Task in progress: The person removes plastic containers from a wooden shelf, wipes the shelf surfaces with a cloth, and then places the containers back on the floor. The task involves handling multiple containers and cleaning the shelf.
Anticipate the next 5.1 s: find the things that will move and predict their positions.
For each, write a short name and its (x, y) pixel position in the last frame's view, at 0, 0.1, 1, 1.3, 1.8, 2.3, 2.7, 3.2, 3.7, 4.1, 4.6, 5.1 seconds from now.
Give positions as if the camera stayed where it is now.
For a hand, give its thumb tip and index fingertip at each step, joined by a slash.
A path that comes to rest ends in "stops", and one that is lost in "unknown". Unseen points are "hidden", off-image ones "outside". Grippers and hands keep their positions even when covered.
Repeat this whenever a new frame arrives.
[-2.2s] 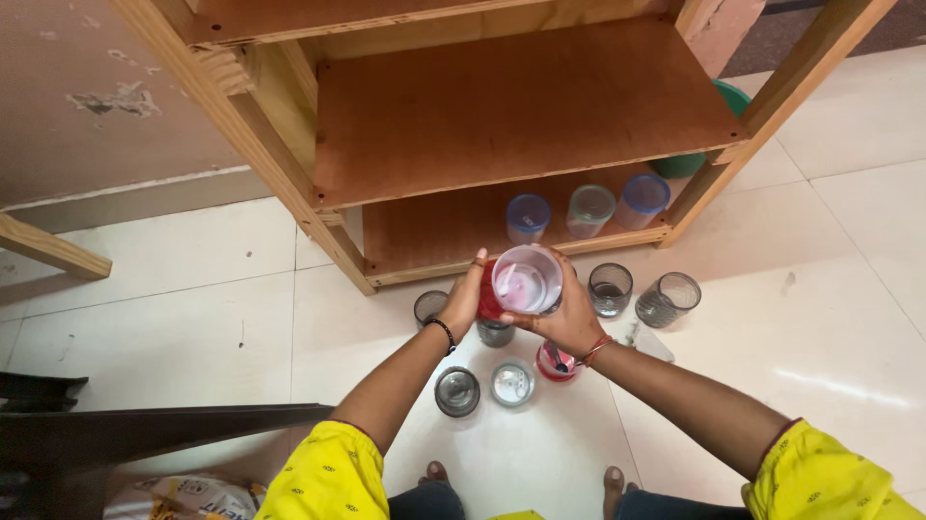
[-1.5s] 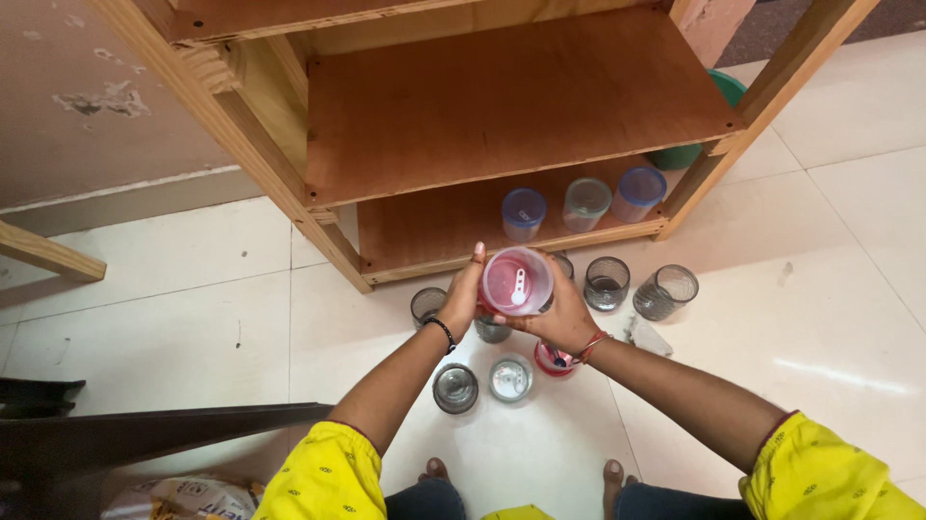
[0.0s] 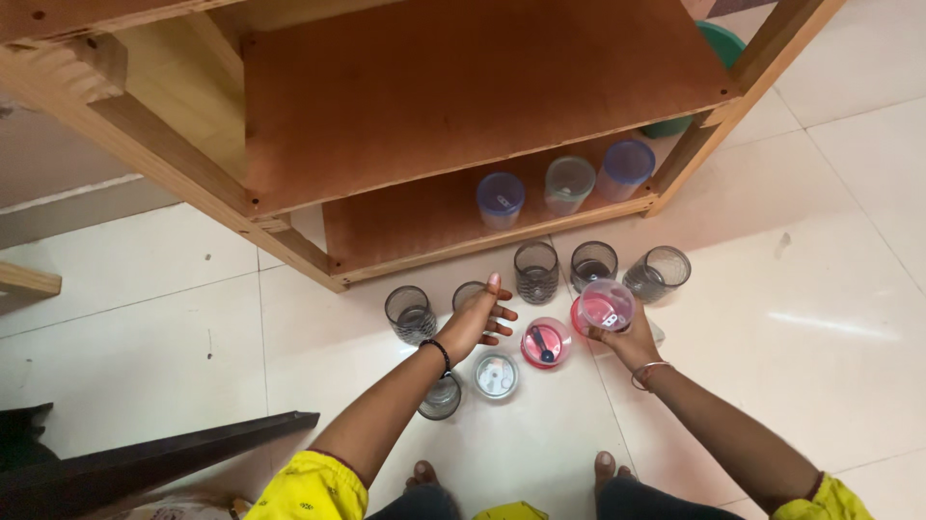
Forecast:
clear plastic container (red-lid set): (605, 308) (605, 313) (603, 322) (602, 326) (595, 335) stops
red plastic lid: (593, 315) (593, 319) (598, 326) (597, 329) (592, 338) stops
left hand: (492, 276)/(509, 297) (492, 276)/(509, 297) (503, 286)/(510, 305) (505, 287)/(509, 304) (520, 304)/(512, 305) (501, 343)/(487, 326) (483, 359)/(475, 341) (486, 364)/(482, 347) (473, 353)/(471, 340) (473, 344)/(475, 337) (472, 345)/(471, 341) (465, 327)/(464, 320)
right hand: (585, 331)/(612, 291) (585, 336)/(614, 296) (582, 342)/(616, 306) (580, 349)/(626, 305) (635, 357)/(647, 310) (608, 263)/(618, 239) (582, 277)/(577, 261) (552, 278)/(543, 248) (535, 257)/(531, 204) (504, 236)/(524, 178) (500, 225)/(519, 167) (498, 230)/(518, 165)

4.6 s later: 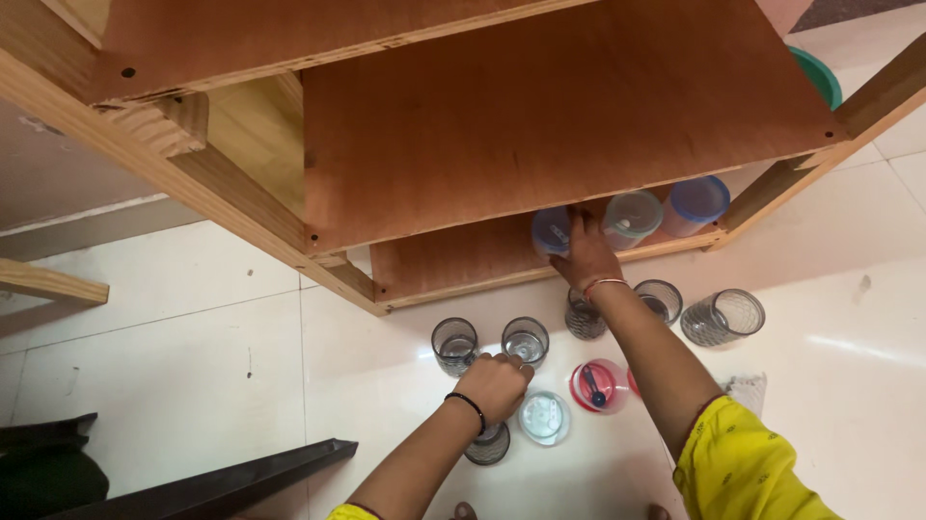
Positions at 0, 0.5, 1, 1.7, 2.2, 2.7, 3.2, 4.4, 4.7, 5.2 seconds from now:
clear plastic container (blue-lid set): (553, 234) (551, 246) (524, 289) (554, 317) (551, 352) (545, 360) (541, 359) (535, 349) (535, 350) (548, 338)
blue plastic lid: (553, 228) (551, 236) (524, 269) (541, 311) (535, 361) (530, 369) (526, 367) (516, 351) (514, 355) (533, 343)
left hand: (518, 388)/(517, 383) (512, 370)/(511, 361) (520, 344)/(495, 304) (529, 372)/(501, 321) (513, 377)/(556, 346) (509, 382)/(549, 351) (529, 405)/(523, 324) (545, 364)/(489, 340) (537, 344)/(490, 361) (553, 400)/(521, 293)
right hand: (551, 260)/(575, 200) (551, 267)/(575, 200) (530, 293)/(538, 239) (557, 354)/(550, 273) (565, 389)/(534, 307) (565, 393)/(534, 321) (562, 392)/(525, 320) (549, 387)/(514, 319) (548, 385)/(515, 314) (558, 370)/(533, 296)

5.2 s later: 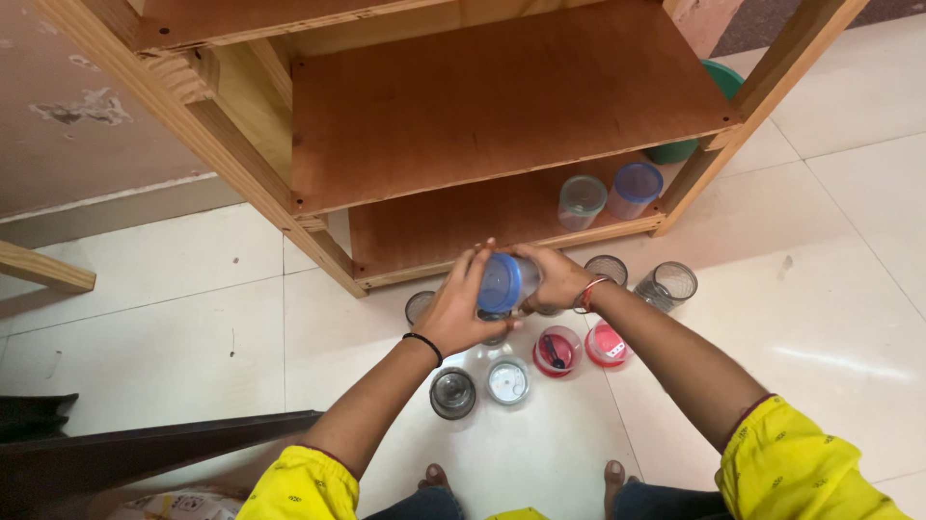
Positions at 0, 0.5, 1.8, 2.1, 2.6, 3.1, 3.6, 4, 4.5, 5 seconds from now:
clear plastic container (blue-lid set): (511, 282) (511, 291) (504, 250) (498, 254) (487, 260) (484, 259) (487, 258) (476, 263) (444, 273) (376, 303)
blue plastic lid: (498, 283) (497, 294) (456, 273) (460, 275) (461, 280) (469, 275) (477, 274) (472, 276) (442, 281) (375, 310)
left hand: (515, 330)/(487, 241) (489, 333)/(514, 270) (444, 267)/(456, 267) (445, 269)/(458, 265) (439, 262)/(458, 255) (437, 264)/(457, 244) (501, 309)/(464, 252) (488, 303)/(461, 255) (459, 310)/(429, 261) (391, 337)/(360, 293)
right hand: (521, 313)/(500, 252) (524, 322)/(498, 262) (506, 292)/(510, 221) (498, 294)/(503, 223) (484, 307)/(491, 232) (482, 302)/(490, 229) (487, 300)/(495, 229) (483, 314)/(486, 233) (500, 310)/(495, 243) (535, 290)/(539, 237)

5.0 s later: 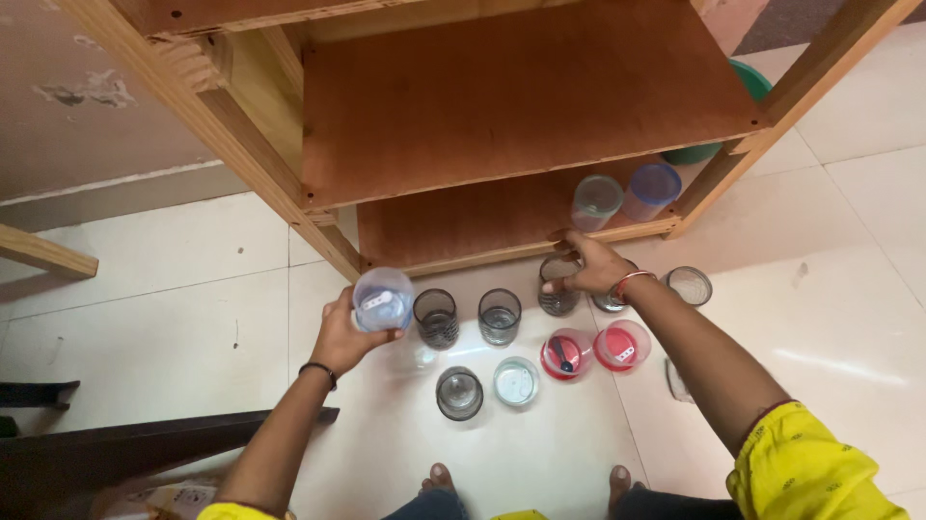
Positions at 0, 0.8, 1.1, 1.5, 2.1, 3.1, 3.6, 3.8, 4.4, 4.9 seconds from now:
clear plastic container (blue-lid set): (383, 300) (395, 364) (400, 366) (397, 378) stops
blue plastic lid: (383, 308) (397, 371) (404, 376) (409, 384) stops
clear plastic container (teal-lid set): (595, 204) (595, 204) (595, 204) (595, 204) (598, 200) (557, 235) (530, 283) (525, 295) (505, 291) (516, 297)
teal plastic lid: (599, 195) (599, 195) (599, 195) (599, 195) (600, 193) (557, 225) (529, 266) (521, 276) (503, 273) (516, 284)
left hand: (399, 336)/(368, 290) (415, 383)/(388, 352) (418, 383)/(384, 351) (416, 407)/(371, 356) (415, 369)/(404, 331) (505, 314)/(509, 279) (517, 334)/(490, 273) (516, 329)/(457, 266) (504, 318)/(466, 271) (525, 340)/(464, 263)
right hand: (548, 292)/(553, 238) (584, 248)/(597, 219) (597, 240)/(613, 212) (593, 232)/(615, 193) (586, 224)/(622, 187) (549, 254)/(582, 200) (528, 299)/(534, 218) (526, 303)/(531, 220) (511, 322)/(511, 258) (518, 325)/(521, 258)

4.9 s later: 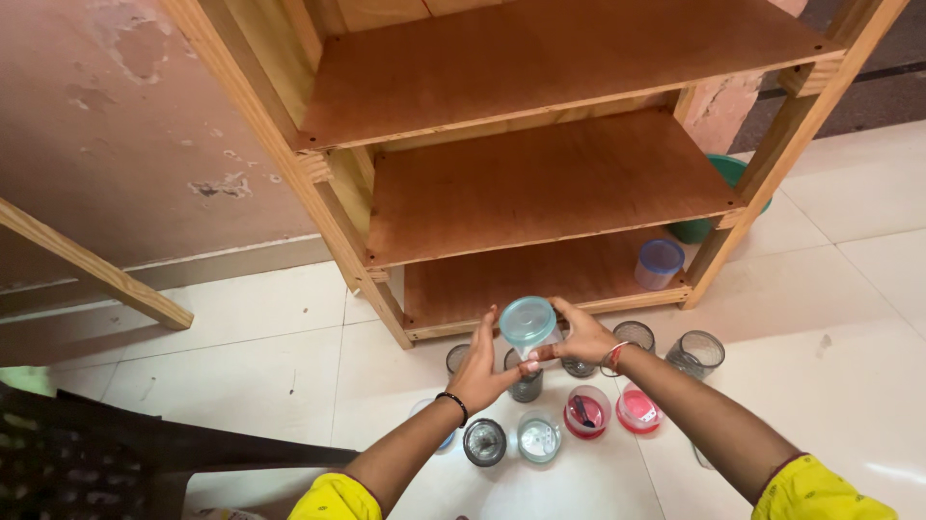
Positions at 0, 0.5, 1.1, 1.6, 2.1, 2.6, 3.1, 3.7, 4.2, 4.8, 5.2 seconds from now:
clear plastic container (teal-lid set): (530, 332) (541, 346) (537, 351) (536, 349) (535, 347) (538, 338) (530, 310) (518, 325) (528, 324) (545, 344) (598, 388)
teal plastic lid: (528, 319) (528, 347) (523, 352) (522, 351) (518, 348) (505, 333) (490, 333) (499, 340) (523, 333) (542, 355) (588, 396)
left hand: (537, 368)/(489, 306) (522, 392)/(539, 325) (528, 391)/(527, 324) (536, 386)/(520, 319) (540, 383)/(508, 317) (528, 344)/(487, 320) (474, 314)/(498, 325) (476, 310)/(503, 316) (494, 327)/(499, 329) (520, 368)/(529, 365) (553, 410)/(555, 394)
right hand: (533, 358)/(538, 306) (545, 380)/(535, 318) (544, 385)/(530, 324) (543, 383)/(524, 320) (539, 382)/(526, 319) (544, 374)/(534, 312) (526, 347)/(534, 288) (512, 366)/(519, 300) (528, 361)/(533, 300) (550, 381)/(546, 319) (597, 422)/(599, 360)

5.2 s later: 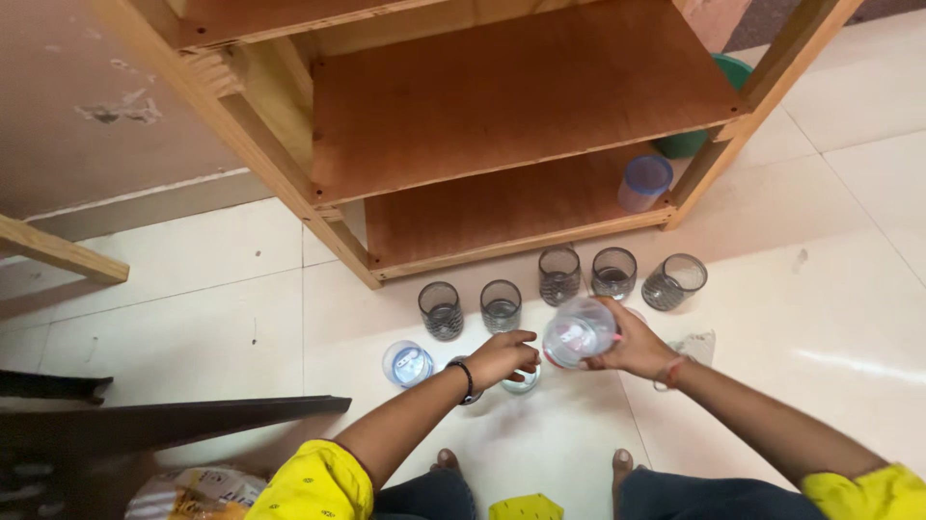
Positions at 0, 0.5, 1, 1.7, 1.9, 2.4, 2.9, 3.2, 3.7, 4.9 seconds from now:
clear plastic container (teal-lid set): (580, 332) (653, 388) (687, 354) (667, 349) stops
teal plastic lid: (570, 341) (645, 389) (680, 357) (662, 353) stops
plastic container with blue lid: (644, 183) (644, 183) (644, 183) (644, 183) (644, 183) (644, 183) (644, 183) (644, 183) (644, 183) (620, 191)
left hand: (533, 355)/(534, 337) (537, 364)/(537, 349) (538, 359)/(524, 336) (540, 373)/(525, 338) (545, 372)/(535, 343) (543, 371)/(541, 354) (552, 379)/(548, 363) (540, 363)/(543, 351) (544, 359)/(545, 352) (544, 367)/(541, 360)
right hand: (579, 367)/(581, 301) (636, 408)/(672, 373) (660, 360)/(717, 350) (655, 378)/(709, 341) (689, 386)/(718, 355) (641, 275)/(641, 249) (610, 254)/(618, 231) (638, 260)/(652, 218) (636, 235)/(659, 186) (611, 203)/(642, 184)

